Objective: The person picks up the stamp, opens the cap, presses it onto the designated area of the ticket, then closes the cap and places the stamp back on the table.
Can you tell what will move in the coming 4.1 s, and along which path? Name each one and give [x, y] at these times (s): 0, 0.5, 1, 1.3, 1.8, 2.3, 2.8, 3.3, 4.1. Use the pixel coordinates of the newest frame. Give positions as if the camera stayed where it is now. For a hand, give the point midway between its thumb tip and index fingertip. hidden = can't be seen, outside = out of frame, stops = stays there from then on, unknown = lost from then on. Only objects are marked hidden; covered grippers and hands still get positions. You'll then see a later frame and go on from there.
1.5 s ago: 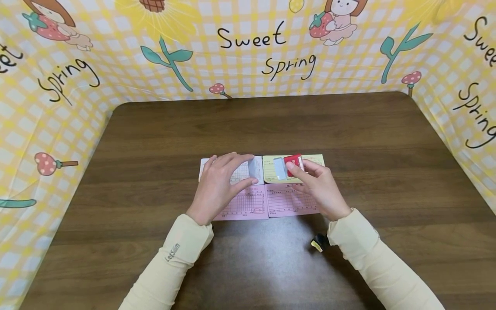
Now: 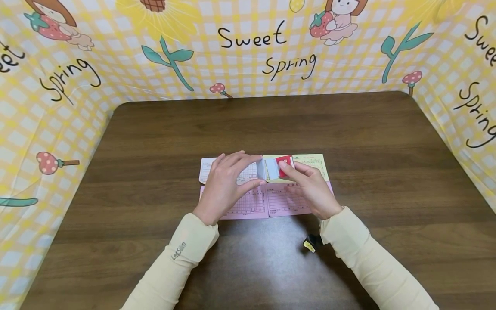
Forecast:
translucent stamp cap: [262, 169] [264, 167] [263, 166] [263, 165] [263, 167] [267, 167] [270, 167] [269, 167] [276, 167]

